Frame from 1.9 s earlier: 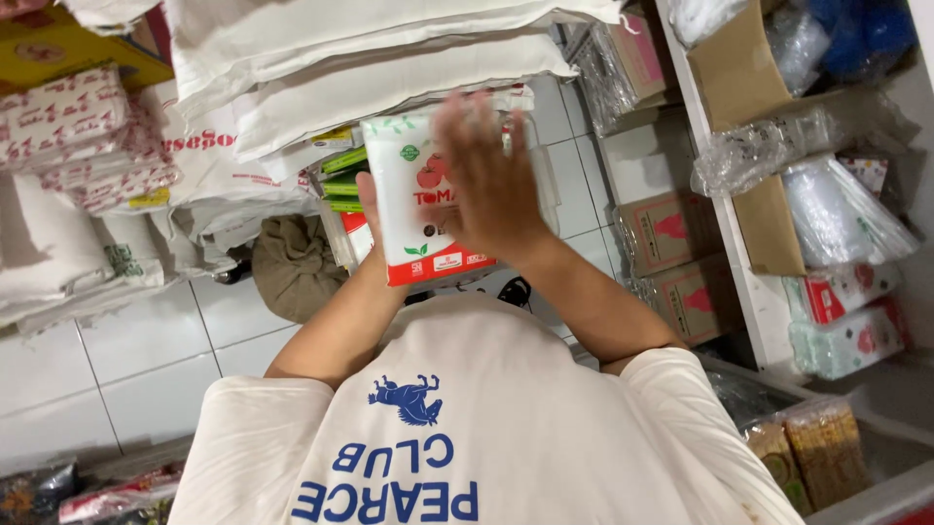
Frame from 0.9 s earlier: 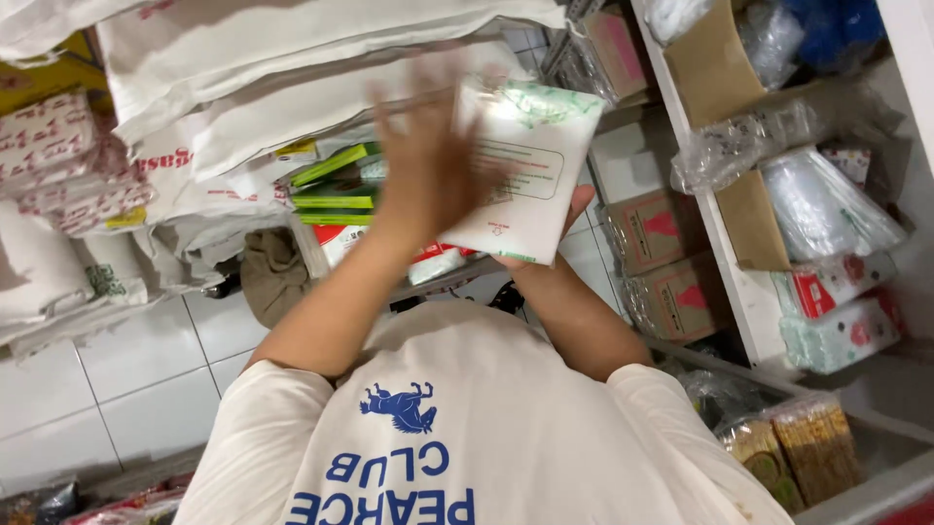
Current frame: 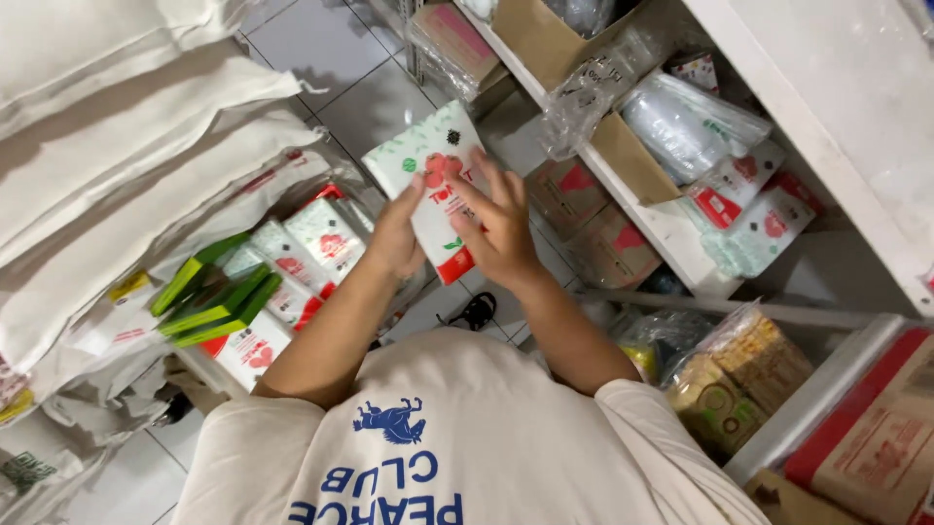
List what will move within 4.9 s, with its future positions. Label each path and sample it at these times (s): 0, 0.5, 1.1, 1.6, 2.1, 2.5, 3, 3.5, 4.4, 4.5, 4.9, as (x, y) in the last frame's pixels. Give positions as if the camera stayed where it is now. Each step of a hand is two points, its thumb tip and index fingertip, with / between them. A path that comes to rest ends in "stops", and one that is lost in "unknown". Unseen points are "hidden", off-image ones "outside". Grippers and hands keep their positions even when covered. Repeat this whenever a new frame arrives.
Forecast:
white and red Tomat plastic bag pack: (435, 190) (619, 157) outside outside outside outside outside outside hidden hidden hidden
left hand: (416, 180)/(450, 169) (583, 110)/(589, 101) outside outside outside outside outside (738, 137)/(725, 145) (210, 270)/(216, 275) (123, 312)/(131, 320) (180, 375)/(192, 376)
right hand: (453, 218)/(458, 169) (684, 206)/(670, 186) outside outside outside outside outside (809, 194)/(816, 186) (365, 217)/(364, 219) (307, 248)/(306, 249) (284, 326)/(285, 321)

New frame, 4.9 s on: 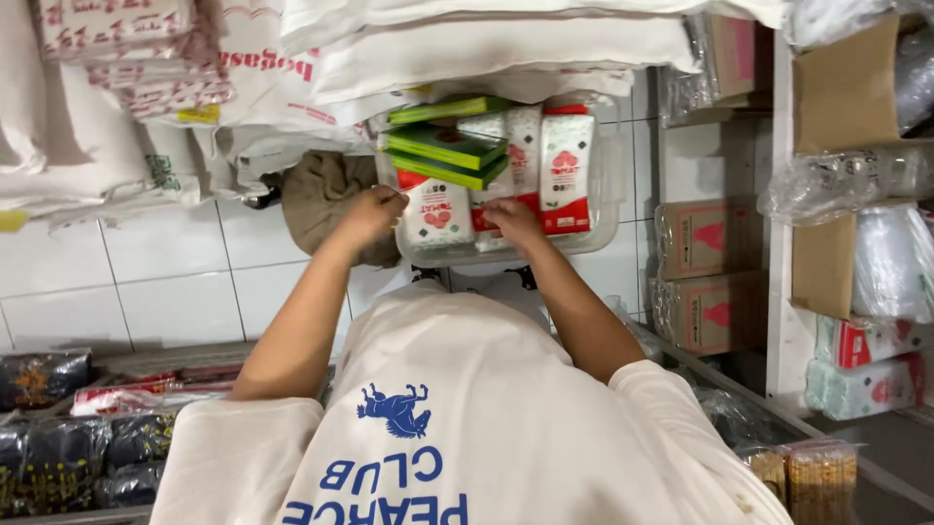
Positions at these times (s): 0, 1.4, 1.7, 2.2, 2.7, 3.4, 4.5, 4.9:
white and red Tomat plastic bag pack: (435, 209) (489, 257) (502, 223) (487, 205) (493, 202) (631, 245) (872, 241) outside
left hand: (408, 198)/(405, 203) (446, 178)/(514, 225) (442, 163)/(540, 181) (413, 156)/(520, 148) (437, 168)/(516, 155) (611, 287)/(661, 216) (817, 227)/(801, 200) (913, 243)/(910, 238)
right hand: (485, 210)/(481, 205) (551, 252)/(520, 233) (506, 204)/(510, 166) (506, 210)/(552, 131) (494, 237)/(554, 151) (688, 300)/(656, 185) (797, 269)/(894, 245) (923, 343)/(931, 308)

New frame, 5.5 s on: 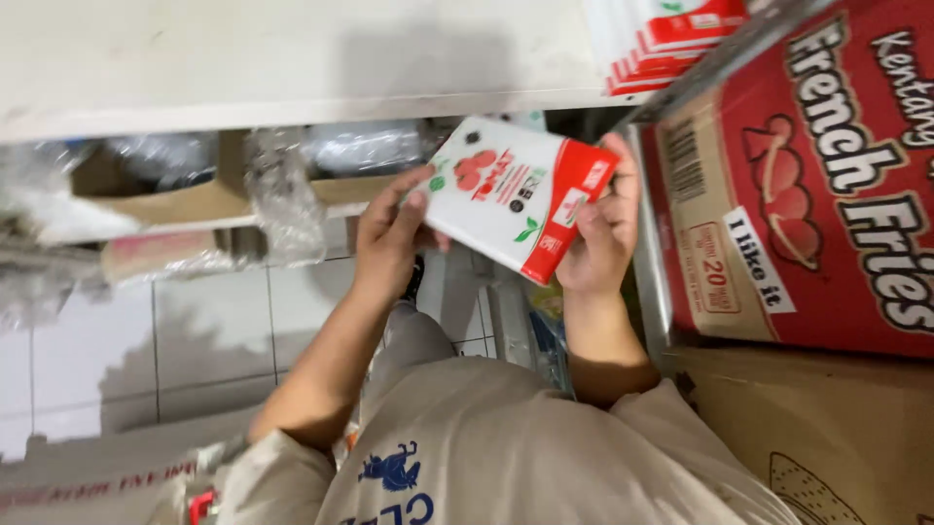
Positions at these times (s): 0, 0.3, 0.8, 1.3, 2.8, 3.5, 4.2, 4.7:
white and red Tomat plastic bag pack: (518, 197) (653, 30) outside outside (677, 1) hidden hidden hidden
left hand: (418, 193)/(431, 169) (554, 15)/(578, 11) outside outside (320, 292)/(323, 288) outside outside outside
right hand: (586, 206)/(612, 139) (663, 107)/(782, 71) outside (651, 32)/outside (430, 219)/(419, 204) outside outside outside

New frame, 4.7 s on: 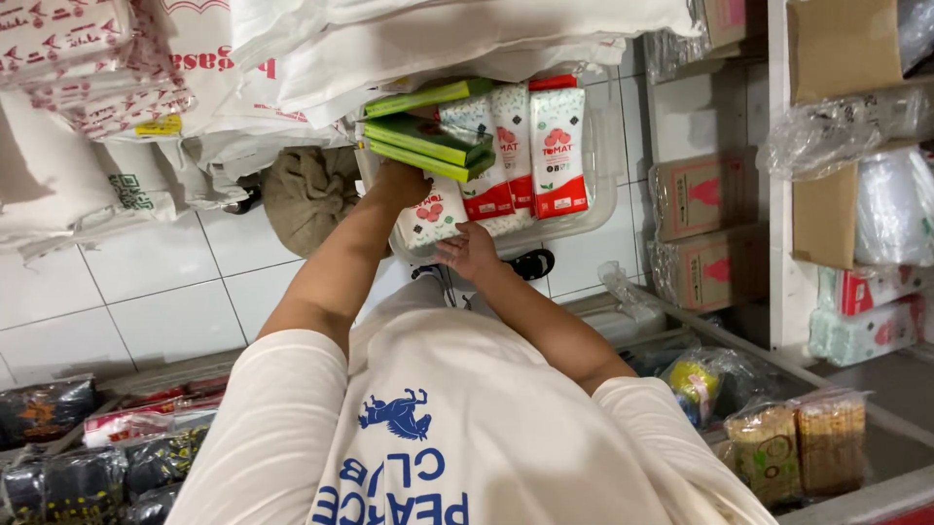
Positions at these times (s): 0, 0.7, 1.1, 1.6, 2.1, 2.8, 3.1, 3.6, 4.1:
white and red Tomat plastic bag pack: (432, 210) (512, 228) (514, 195) (494, 271) (512, 230) (490, 248) (642, 248) (772, 263) outside
left hand: (429, 180)/(424, 157) (437, 242)/(447, 247) (450, 226)/(460, 223) (425, 200)/(455, 201) (439, 190)/(515, 182) (416, 180)/(486, 159) (606, 265)/(594, 147) (681, 202)/(724, 84) (771, 193)/(805, 93)
right hand: (452, 213)/(443, 219) (532, 218)/(530, 208) (532, 181)/(532, 173) (527, 247)/(523, 229) (432, 335)/(423, 278) (453, 262)/(495, 184) (595, 271)/(572, 124) (790, 279)/(730, 157) (898, 260)/(835, 166)

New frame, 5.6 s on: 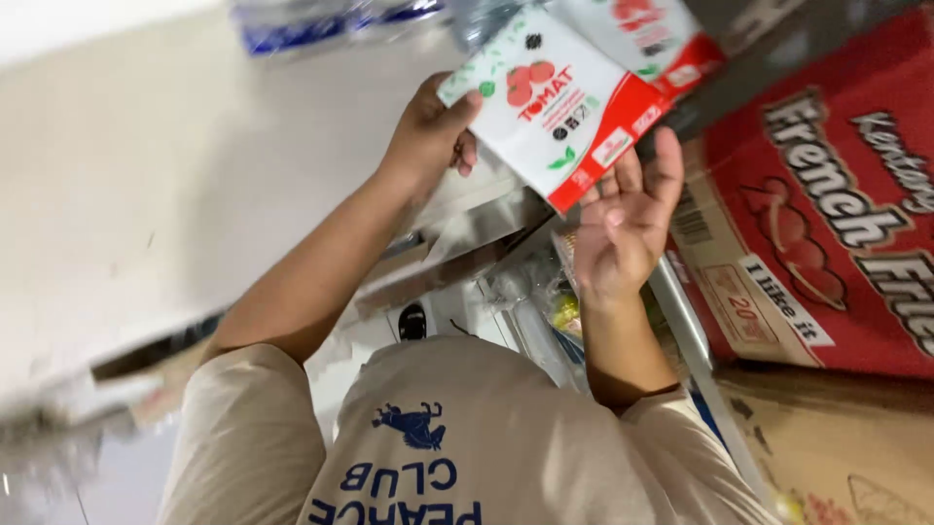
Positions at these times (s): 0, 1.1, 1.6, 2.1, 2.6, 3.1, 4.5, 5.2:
white and red Tomat plastic bag pack: (555, 106) (636, 33) (655, 25) stops
left hand: (473, 93)/(466, 79) (577, 11)/outside (426, 262)/(443, 249) outside outside outside outside outside
right hand: (608, 207)/(660, 134) (629, 104)/(689, 72) (555, 235)/(554, 215) (430, 433)/(418, 423) outside outside outside outside

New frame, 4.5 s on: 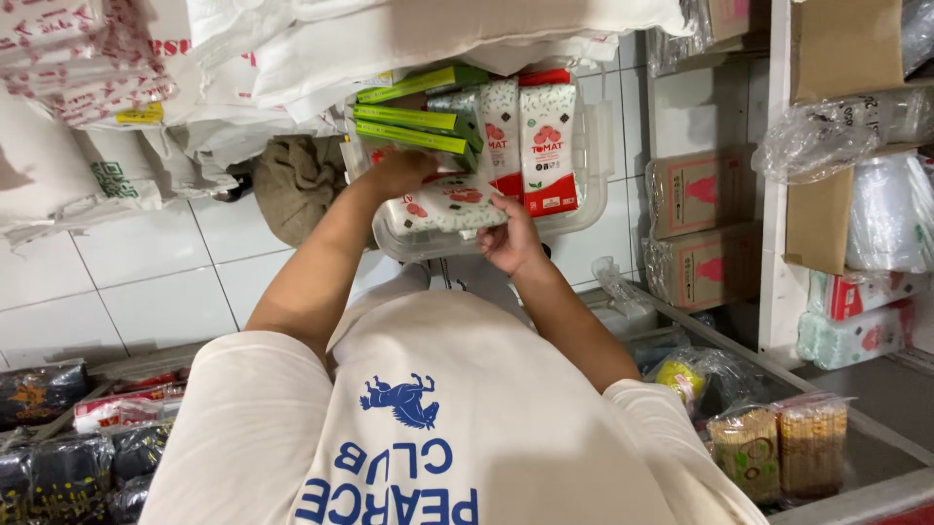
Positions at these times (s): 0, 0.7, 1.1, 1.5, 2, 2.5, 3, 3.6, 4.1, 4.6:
white and red Tomat plastic bag pack: (445, 206) (549, 214) (630, 245) (797, 240) (912, 258) outside outside outside outside outside
bunch of green packets: (417, 124) (414, 155) (414, 155) (414, 155) (414, 155) (414, 155) hidden hidden hidden hidden
left hand: (438, 163)/(431, 174) (466, 225)/(465, 242) (563, 188)/(586, 204) (749, 163)/(828, 214) (859, 194)/(895, 201) outside outside outside outside outside
right hand: (497, 195)/(482, 206) (556, 236)/(557, 225) (686, 267)/(672, 243) (856, 214)/(913, 168) (876, 282)/outside outside outside outside outside outside

